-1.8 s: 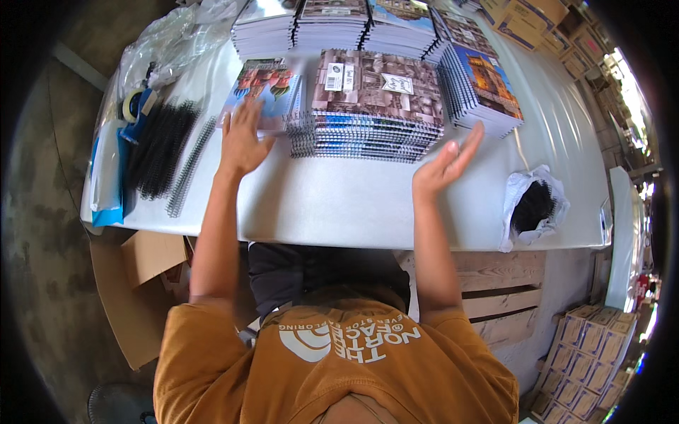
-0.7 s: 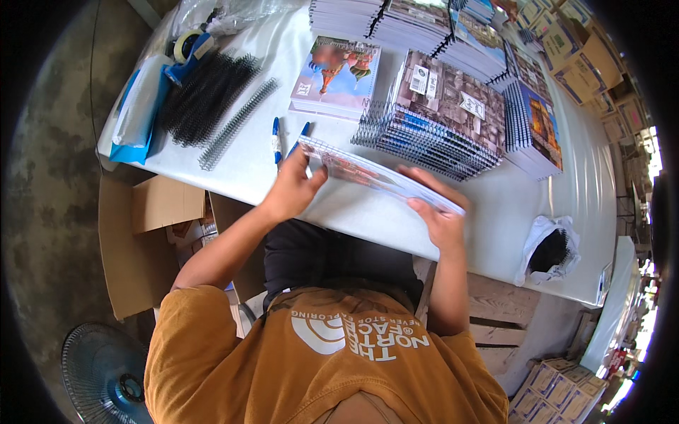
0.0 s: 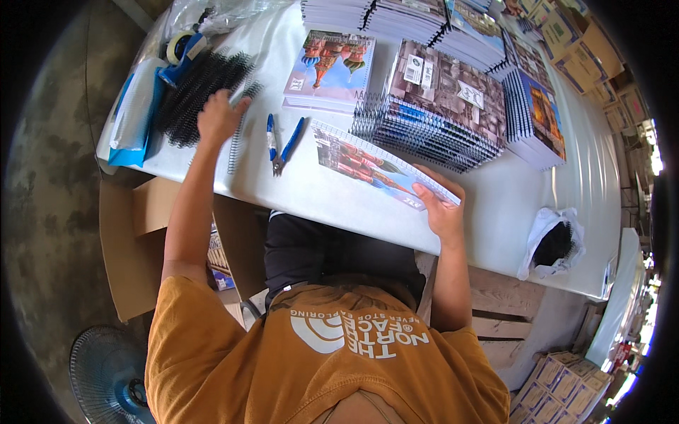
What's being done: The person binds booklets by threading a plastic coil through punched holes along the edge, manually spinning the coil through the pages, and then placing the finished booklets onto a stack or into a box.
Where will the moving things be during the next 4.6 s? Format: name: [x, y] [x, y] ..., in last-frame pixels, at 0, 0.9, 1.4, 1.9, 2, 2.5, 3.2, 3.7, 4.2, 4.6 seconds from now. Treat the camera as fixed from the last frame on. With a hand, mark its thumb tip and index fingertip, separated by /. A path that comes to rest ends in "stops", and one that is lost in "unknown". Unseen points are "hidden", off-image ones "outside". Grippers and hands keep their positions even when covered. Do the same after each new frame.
booklet with cathedral cover: [380, 170] [383, 163] [384, 163] [381, 167] [382, 166] [383, 169] [383, 172] [376, 188] [369, 191] [363, 196]
black plastic spiral coil: [239, 122] [240, 70] [309, 117] [266, 149] [265, 148] [312, 116] [301, 118] [317, 134] [242, 122] [276, 140]
left hand: [245, 100]/[233, 97] [240, 87]/[238, 79] [302, 112]/[297, 131] [313, 93]/[293, 126] [315, 93]/[294, 124] [311, 107]/[301, 127] [312, 134]/[317, 117] [310, 139]/[321, 120] [333, 187]/[328, 123] [323, 211]/[291, 139]
right hand: [414, 189]/[414, 168] [417, 181]/[419, 162] [418, 183]/[420, 161] [415, 189]/[414, 169] [416, 190]/[414, 169] [419, 187]/[419, 170] [415, 196]/[414, 177] [407, 209]/[404, 189] [399, 215]/[399, 195] [385, 220]/[389, 200]

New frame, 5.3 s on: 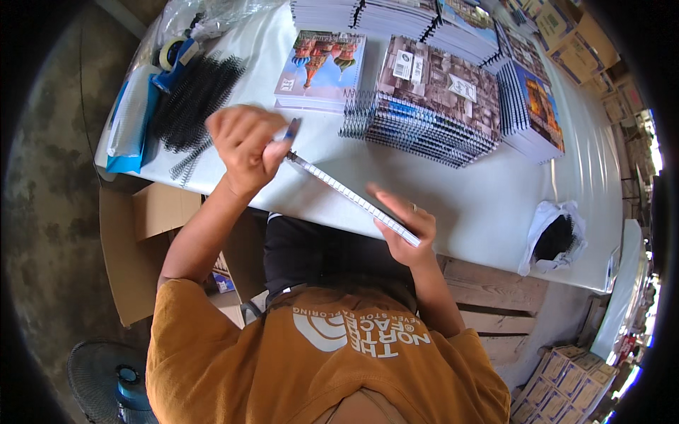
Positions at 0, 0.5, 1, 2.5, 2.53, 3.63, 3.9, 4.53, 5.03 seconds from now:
booklet with cathedral cover: [355, 198] [361, 194] [348, 211] [328, 188] [329, 187] [354, 228] [353, 209] [449, 69] [438, 83]
black plastic spiral coil: [295, 159] [279, 123] [302, 169] [295, 155] [291, 152] [339, 162] [377, 176] [420, 92] [441, 50]
left hand: [300, 151]/[277, 120] [325, 221]/[298, 148] [324, 216]/[273, 130] [351, 269]/[346, 206] [349, 280]/[356, 221] [322, 173]/[328, 161] [342, 171]/[349, 160] [393, 28]/[365, 13] [375, 67]/[366, 73]
right hand: [382, 213]/[379, 191] [380, 213]/[382, 189] [366, 224]/[366, 201] [349, 220]/[346, 184] [352, 219]/[350, 182] [345, 175]/[347, 171] [357, 180]/[366, 169] [566, 156]/[564, 132] [491, 116]/[493, 121]

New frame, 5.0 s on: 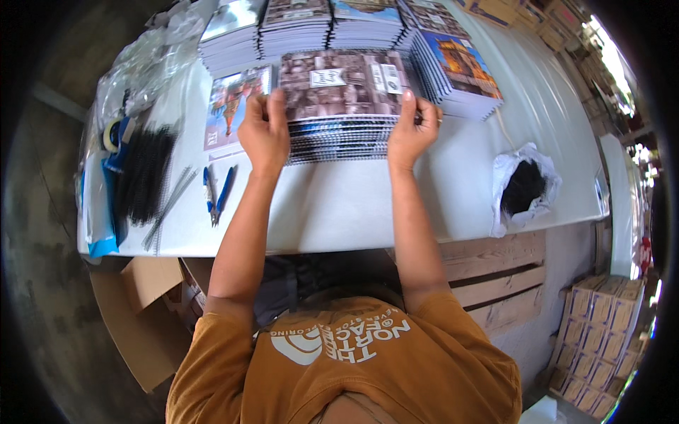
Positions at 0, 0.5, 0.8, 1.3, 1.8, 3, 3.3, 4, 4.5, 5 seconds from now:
booklet with cathedral cover: [233, 106] [233, 106] [237, 108] [236, 109] [229, 105] [290, 218] [289, 208] [297, 191] stops
black plastic spiral coil: hidden hidden hidden hidden hidden hidden hidden [174, 201] [197, 225] [190, 198]
left hand: [275, 95]/[272, 103] [178, 144]/[178, 126] [242, 142]/[241, 119] [237, 142]/[238, 123] [216, 123]/[216, 115] [255, 223]/[244, 214] [257, 226]/[253, 218] [160, 159]/[162, 169] [207, 191]/[204, 192] [159, 167]/[152, 173]
right hand: [405, 95]/[410, 100] [317, 178]/[322, 153] [282, 212]/[278, 190] [289, 224]/[282, 210] [286, 223]/[280, 211] [317, 222]/[313, 207] [318, 209]/[305, 189] [336, 188]/[326, 171] [341, 187]/[332, 169] [341, 187]/[332, 169]

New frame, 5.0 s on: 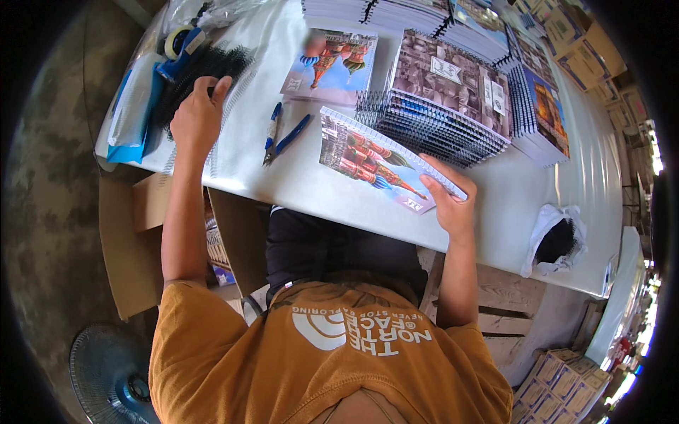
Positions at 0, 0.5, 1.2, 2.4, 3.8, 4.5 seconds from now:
booklet with cathedral cover: [384, 161] [384, 163] [384, 166] [374, 183] [333, 215] [339, 204]
black plastic spiral coil: [225, 98] [310, 115] [264, 155] [315, 126] [271, 177] [271, 156]
black plastic spiral coil: [263, 139] [272, 112] stops
left hand: [231, 85]/[218, 89] [306, 111]/[302, 129] [311, 101]/[308, 129] [297, 156]/[312, 131] [322, 236]/[258, 155] [338, 264]/[327, 207]
right hand: [423, 177]/[423, 157] [423, 180]/[421, 159] [421, 183]/[419, 164] [410, 201]/[400, 181] [366, 227]/[355, 218] [361, 217]/[353, 200]

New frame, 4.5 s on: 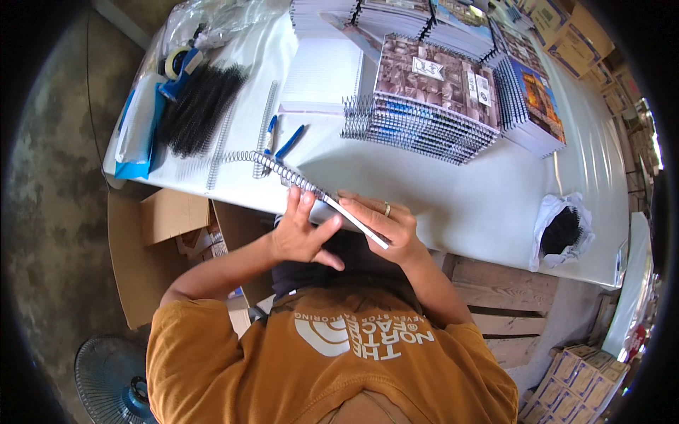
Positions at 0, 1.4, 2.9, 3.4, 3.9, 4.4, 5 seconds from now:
booklet with cathedral cover: [334, 207] [335, 210] [466, 48] [442, 75] stops
booklet with cathedral cover: [321, 74] [321, 74] hidden [344, 59] [333, 76] [335, 72] [292, 81]
black plastic spiral coil: [265, 162] [268, 162] [451, 104] [427, 101] stops
left hand: [337, 266]/[320, 208] [346, 242]/[323, 202] [387, 58]/[364, 34] [332, 105]/[345, 72] [320, 108]/[325, 89] [315, 107]/[322, 88] [306, 160]/[307, 139]
right hand: [356, 217]/[345, 200] [328, 219]/[322, 185] [526, 116]/[535, 113] [484, 138]/[524, 143] [397, 183]/[421, 160] [377, 192]/[382, 171] [364, 209]/[377, 143]

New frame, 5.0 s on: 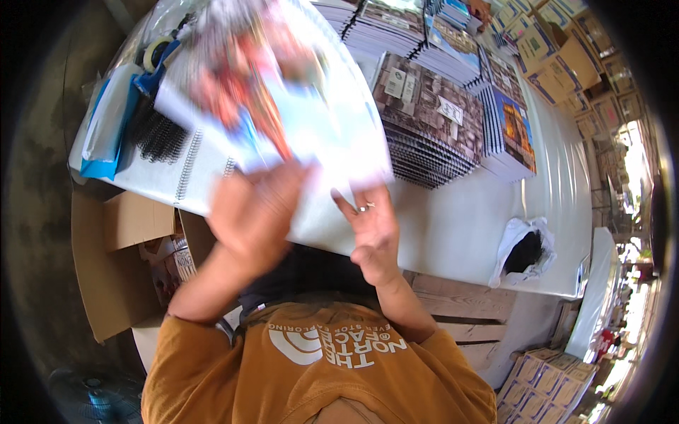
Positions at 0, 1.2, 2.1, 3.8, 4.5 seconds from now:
booklet with cathedral cover: [281, 95] [335, 186] [351, 194] [318, 218] [313, 235]
black plastic spiral coil: [230, 166] [228, 86] [278, 149] [246, 167] [211, 172]
left hand: [293, 185]/[299, 166] [229, 93]/[232, 90] [281, 136]/[276, 146] [296, 252]/[266, 178] [282, 257]/[248, 189]
right hand: [350, 240]/[364, 172] [377, 203]/[375, 182] [388, 210]/[385, 195] [358, 242]/[356, 222] [330, 249]/[329, 232]

